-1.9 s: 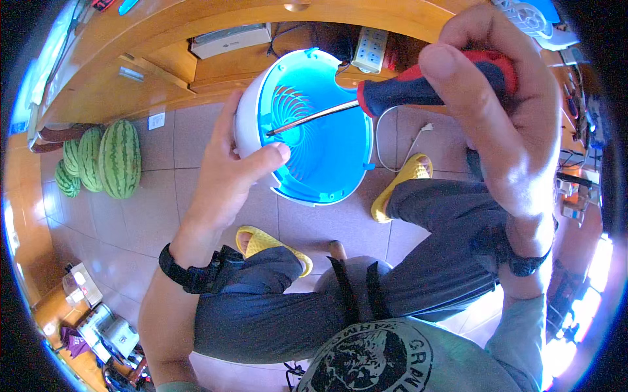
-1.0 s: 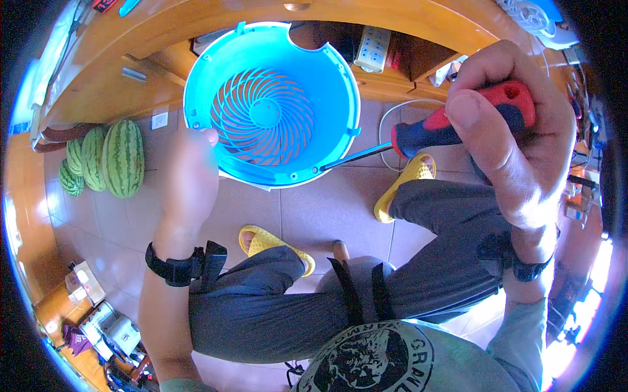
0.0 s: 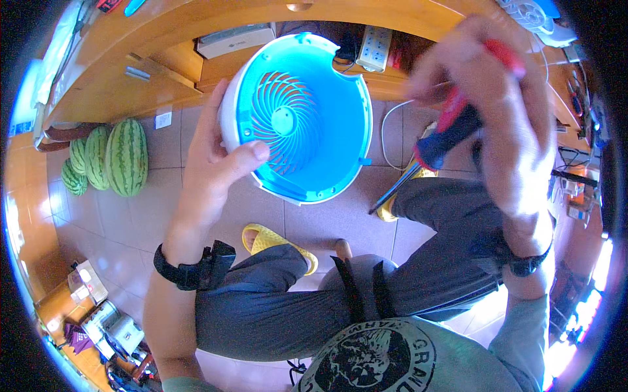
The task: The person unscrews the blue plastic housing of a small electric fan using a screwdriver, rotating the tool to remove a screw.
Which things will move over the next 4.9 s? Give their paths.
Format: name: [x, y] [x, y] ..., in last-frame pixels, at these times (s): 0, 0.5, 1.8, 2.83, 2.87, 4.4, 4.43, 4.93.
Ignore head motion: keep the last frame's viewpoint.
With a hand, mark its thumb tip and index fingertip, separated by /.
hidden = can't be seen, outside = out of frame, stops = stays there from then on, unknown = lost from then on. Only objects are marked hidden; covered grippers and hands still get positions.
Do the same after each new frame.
blue and white plastic fan housing: [296, 119] [265, 116] [266, 141] [355, 173] [357, 173] [333, 181] [334, 182] [340, 187]
red and black screwdriver: [440, 143] [406, 125] [410, 135] [507, 166] [510, 169] [302, 112] [309, 116] [344, 119]
left hand: [260, 140]/[226, 83] [278, 166]/[197, 78] [247, 192]/[175, 105] [339, 196]/[280, 127] [341, 196]/[283, 127] [280, 170]/[281, 141] [280, 171]/[280, 141] [290, 165]/[293, 137]
right hand: [455, 58]/[437, 48] [344, 84]/[327, 87] [455, 7]/[409, 28] unknown

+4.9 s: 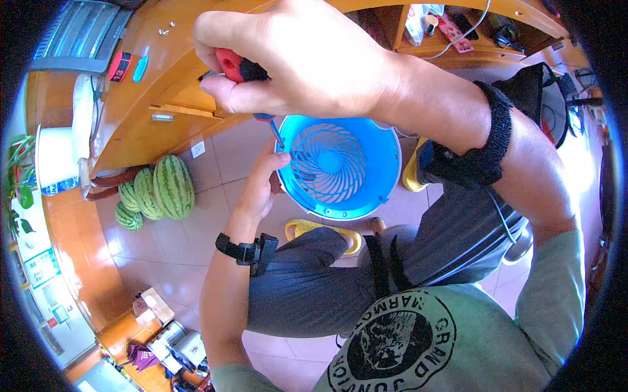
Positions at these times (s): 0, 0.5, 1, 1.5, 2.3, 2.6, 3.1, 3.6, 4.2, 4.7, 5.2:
blue and white plastic fan housing: [338, 163] [337, 163] [334, 164] [331, 165] [331, 164] [330, 164] [329, 167] [318, 172] [314, 170] [315, 166] [313, 171]
red and black screwdriver: [258, 105] [256, 107] [254, 108] [257, 105] [268, 101] [265, 101] [262, 109] [251, 110] [248, 120] [244, 109] [233, 116]
left hand: [284, 153]/[290, 133] [285, 153]/[296, 140] [282, 151]/[294, 141] [283, 153]/[292, 135] [280, 154]/[289, 138] [282, 154]/[287, 135] [282, 156]/[289, 140] [273, 156]/[284, 148] [261, 156]/[275, 156] [260, 155]/[275, 152] [257, 152]/[275, 148]
right hand: [223, 85]/[224, 61] [219, 83]/[231, 52] [222, 87]/[231, 56] [248, 94]/[243, 72] [261, 92]/[266, 65] [259, 103]/[266, 69] [249, 103]/[253, 80] [239, 108]/[230, 84] [236, 118]/[236, 101] [237, 103]/[244, 87] [228, 114]/[230, 93]

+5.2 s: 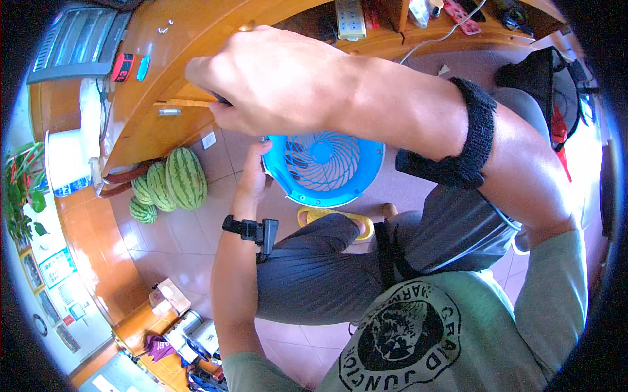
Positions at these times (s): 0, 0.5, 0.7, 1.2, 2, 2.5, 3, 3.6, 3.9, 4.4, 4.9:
blue and white plastic fan housing: [323, 157] [321, 161] [326, 157] [325, 165] [324, 155] [326, 151] [323, 151] [323, 157] [335, 153] [334, 163] [337, 155]
red and black screwdriver: [235, 106] [234, 117] [239, 111] [235, 128] [242, 111] [251, 103] [236, 119] [244, 116] [246, 110] [251, 116] [267, 91]
left hand: [266, 139]/[284, 135] [263, 140]/[278, 134] [271, 144]/[283, 140] [264, 141]/[281, 139] [268, 142]/[276, 127] [277, 145]/[282, 122] [274, 145]/[281, 124] [266, 138]/[277, 132] [290, 151]/[292, 129] [293, 158]/[297, 137] [292, 149]/[295, 125]
right hand: [230, 104]/[232, 84] [233, 114]/[226, 97] [239, 107]/[227, 87] [236, 128]/[224, 111] [238, 115]/[234, 98] [237, 104]/[242, 91] [235, 122]/[231, 101] [246, 109]/[235, 87] [237, 114]/[240, 92] [239, 125]/[249, 90] [268, 84]/[268, 59]

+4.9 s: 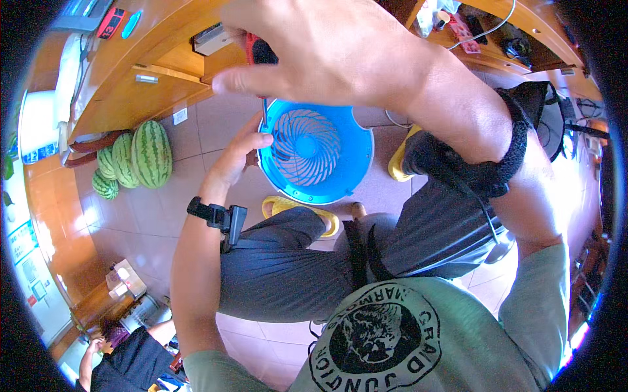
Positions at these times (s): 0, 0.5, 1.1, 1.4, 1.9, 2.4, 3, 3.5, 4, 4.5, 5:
blue and white plastic fan housing: [315, 148] [307, 150] [292, 148] [284, 148] [289, 147] [296, 127] [323, 83] [327, 73] [325, 65] [325, 54] [338, 65]
red and black screwdriver: [263, 67] [254, 69] hidden hidden hidden hidden [380, 62] [412, 119] [408, 146] [397, 169] [409, 175]
left hand: [269, 136]/[275, 112] [264, 135]/[270, 111] [247, 136]/[252, 122] [235, 137]/[242, 132] [239, 129]/[250, 129] [258, 107]/[261, 104] [306, 75]/[282, 53] [330, 93]/[292, 30] [321, 99]/[296, 20] [314, 110]/[288, 13] [323, 119]/[298, 17]
right hand: [266, 59]/[271, 32] [254, 76]/[252, 44] [236, 83]/[237, 53] [219, 90]/[233, 66] [238, 83]/[240, 52] [265, 69]/[271, 46] [398, 61]/[398, 54] [415, 131]/[418, 119] [404, 164]/[416, 149] [391, 179]/[399, 172] [416, 182]/[417, 184]

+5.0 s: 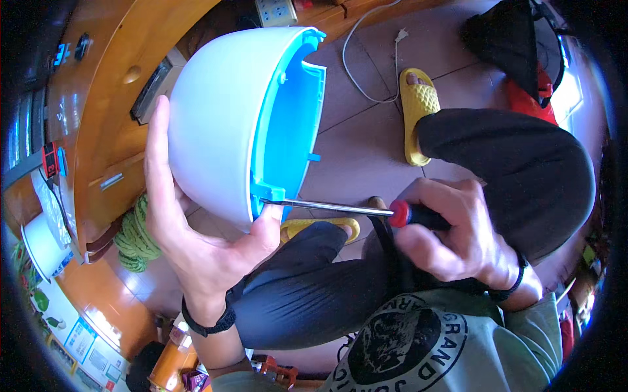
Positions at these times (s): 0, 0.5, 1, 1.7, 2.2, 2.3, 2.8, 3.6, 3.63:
blue and white plastic fan housing: [245, 125] [234, 128] [235, 137] [220, 151] [197, 147] [188, 142] [187, 135] [192, 127] [190, 128]
red and black screwdriver: [396, 214] [388, 215] [356, 226] [353, 244] [329, 236] [307, 222] [282, 197] [294, 160] [290, 159]
left hand: [262, 203]/[161, 99] [254, 197]/[158, 108] [245, 185]/[171, 119] [240, 205]/[151, 142] [222, 192]/[126, 140] [214, 184]/[121, 137] [206, 168]/[124, 134] [194, 165]/[123, 132] [193, 164]/[123, 132]
right hand: [405, 228]/[410, 218] [401, 235]/[402, 211] [369, 244]/[388, 230] [362, 260]/[377, 237] [351, 255]/[366, 237] [341, 241]/[360, 225] [314, 216]/[337, 195] [357, 131]/[357, 101] [357, 130]/[351, 105]

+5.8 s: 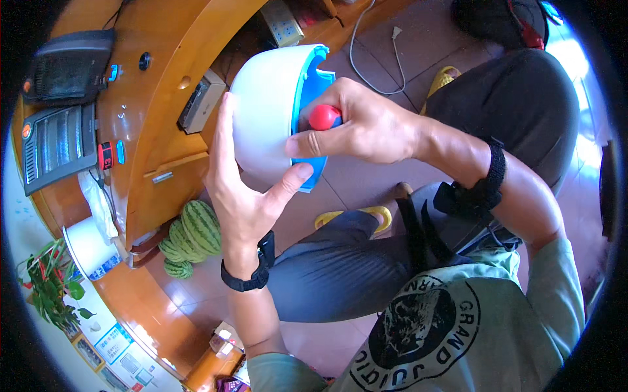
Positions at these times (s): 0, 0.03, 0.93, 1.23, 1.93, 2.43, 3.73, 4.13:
blue and white plastic fan housing: [281, 118] [282, 119] [290, 126] [296, 130] [289, 130] [309, 138] [307, 140] [321, 163]
red and black screwdriver: [334, 122] [334, 120] [339, 131] [340, 133] [343, 135] [366, 144] [301, 104] [306, 111]
left hand: [305, 163]/[227, 96] [306, 163]/[229, 94] [277, 167]/[227, 93] [273, 165]/[228, 95] [293, 174]/[230, 95] [310, 176]/[241, 99] [270, 154]/[237, 91] [287, 164]/[264, 102]
right hand: [293, 152]/[315, 152] [295, 152]/[314, 152] [280, 149]/[293, 149] [276, 147]/[288, 148] [278, 157]/[297, 159] [286, 158]/[310, 165] [275, 110]/[263, 84] [284, 133]/[278, 110]

